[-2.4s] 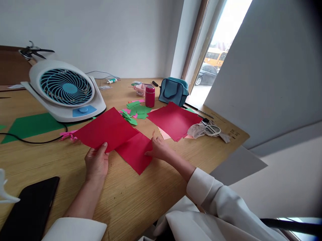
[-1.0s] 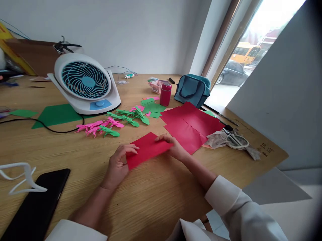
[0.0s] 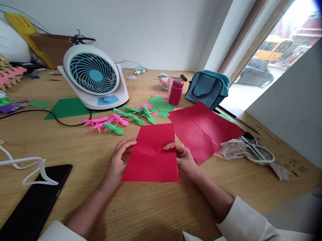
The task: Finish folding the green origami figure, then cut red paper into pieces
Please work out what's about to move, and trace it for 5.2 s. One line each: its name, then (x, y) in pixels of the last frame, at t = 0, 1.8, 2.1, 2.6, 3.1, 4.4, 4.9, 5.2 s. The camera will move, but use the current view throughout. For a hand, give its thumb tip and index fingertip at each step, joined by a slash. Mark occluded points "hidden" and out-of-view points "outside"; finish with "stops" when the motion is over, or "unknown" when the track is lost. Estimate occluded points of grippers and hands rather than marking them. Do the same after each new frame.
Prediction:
red paper sheet: (153, 153) (149, 153) (149, 153) (150, 153) (151, 157) (150, 159) stops
left hand: (138, 156)/(137, 144) (137, 155)/(138, 152) (136, 154)/(136, 154) (139, 156)/(137, 155) (139, 153)/(134, 142) (136, 154)/(134, 157) stops

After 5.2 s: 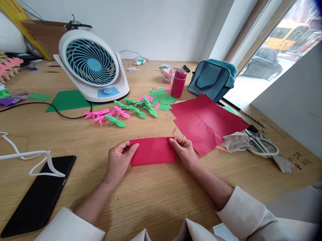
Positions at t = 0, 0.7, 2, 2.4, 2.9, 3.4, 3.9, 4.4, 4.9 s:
red paper sheet: (152, 151) (154, 152) (154, 154) (155, 156) (154, 165) (155, 167) (157, 173) stops
left hand: (138, 146)/(136, 149) (139, 145)/(135, 153) (141, 148)/(139, 153) (144, 151)/(141, 155) (146, 153)/(143, 160) (148, 154)/(145, 161) (150, 159)/(148, 164) (149, 160)/(147, 163) (149, 160)/(151, 157)
right hand: (170, 139)/(172, 149) (169, 141)/(172, 149) (170, 140)/(173, 147) (169, 140)/(172, 147) (164, 145)/(168, 152) (164, 147)/(167, 151) (163, 154)/(164, 157) (161, 154)/(162, 156) (162, 158)/(161, 161)

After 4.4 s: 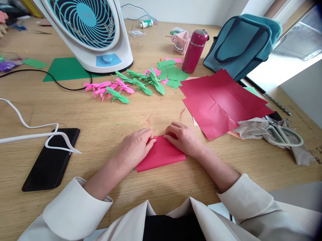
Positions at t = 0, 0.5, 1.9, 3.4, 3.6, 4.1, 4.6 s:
left hand: (153, 139)/(151, 142) (153, 139)/(155, 137) (171, 180)/(169, 150) (175, 190)/(173, 155) (179, 195)/(173, 156) (191, 194)/(183, 157) (190, 191)/(183, 157)
right hand: (166, 135)/(167, 136) (167, 138)/(165, 141) (168, 143)/(163, 143) (171, 141)/(159, 143) stops

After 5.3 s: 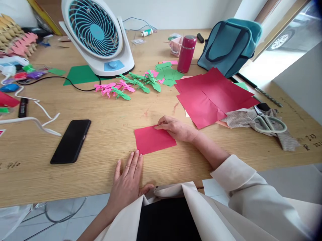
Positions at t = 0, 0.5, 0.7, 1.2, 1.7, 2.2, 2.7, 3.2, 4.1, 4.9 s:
red paper sheet: (154, 139) (153, 137) (156, 138) (155, 138) (159, 138) (153, 129) (151, 135) (151, 135) (150, 123) (155, 123)
left hand: (153, 181)/(143, 154) (151, 176)/(145, 156) (151, 177)/(146, 156) (146, 141)/(144, 130) (153, 135)/(152, 131) (148, 124)/(147, 130) (148, 126)/(143, 134) (148, 127)/(143, 134) (143, 121)/(139, 129) (150, 126)/(151, 128)
right hand: (164, 129)/(154, 131) (150, 151)/(147, 139) (150, 164)/(147, 143) (159, 161)/(157, 138) (175, 128)/(173, 117) (159, 116)/(165, 122) (157, 119)/(162, 125) (157, 119)/(162, 125) (161, 114)/(159, 118) (158, 118)/(157, 118)

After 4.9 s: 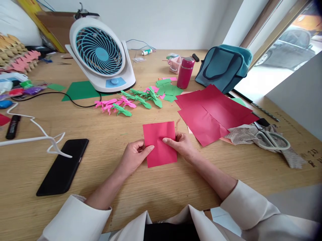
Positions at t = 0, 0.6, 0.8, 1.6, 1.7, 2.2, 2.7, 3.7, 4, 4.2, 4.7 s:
red paper sheet: (160, 143) (165, 149) (165, 149) (155, 139) (156, 139) (153, 137) (149, 133) (148, 127) (147, 126) (155, 131) (156, 132)
left hand: (155, 147)/(155, 148) (158, 151)/(155, 155) (158, 152)/(156, 155) (152, 144)/(152, 141) (152, 143)/(151, 141) (150, 140)/(148, 138) (147, 138)/(145, 135) (152, 145)/(150, 147) (152, 144)/(150, 144) (156, 149)/(154, 147) (155, 149)/(154, 148)
right hand: (163, 139)/(162, 137) (160, 141)/(165, 132) (163, 139)/(169, 132) (160, 144)/(159, 140) (160, 145)/(159, 143) (166, 138)/(173, 142) (164, 141)/(166, 146) (167, 138)/(171, 143) (171, 136)/(173, 137) (167, 140)/(169, 144) (173, 134)/(172, 135)

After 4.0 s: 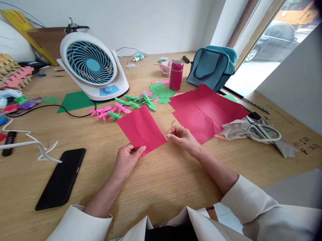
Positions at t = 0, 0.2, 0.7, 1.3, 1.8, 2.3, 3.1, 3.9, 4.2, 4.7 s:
red paper sheet: (141, 130) (149, 135) (150, 135) (146, 134) (147, 134) (155, 137) (160, 147) (151, 144) (147, 147) (148, 128)
left hand: (147, 147)/(146, 148) (152, 152)/(151, 151) (151, 152)/(151, 151) (151, 150)/(150, 149) (153, 152)/(152, 152) (130, 142)/(124, 128) (151, 150)/(155, 155) (126, 143)/(127, 146) (124, 138)/(120, 143) (134, 133)/(136, 130)
right hand: (165, 138)/(167, 138) (161, 143)/(164, 145) (166, 136)/(166, 136) (163, 136)/(165, 140) (166, 134)/(168, 138) (173, 137)/(174, 141) (171, 148)/(169, 151) (176, 141)/(175, 145) (173, 144)/(178, 147) (172, 130)/(175, 136)

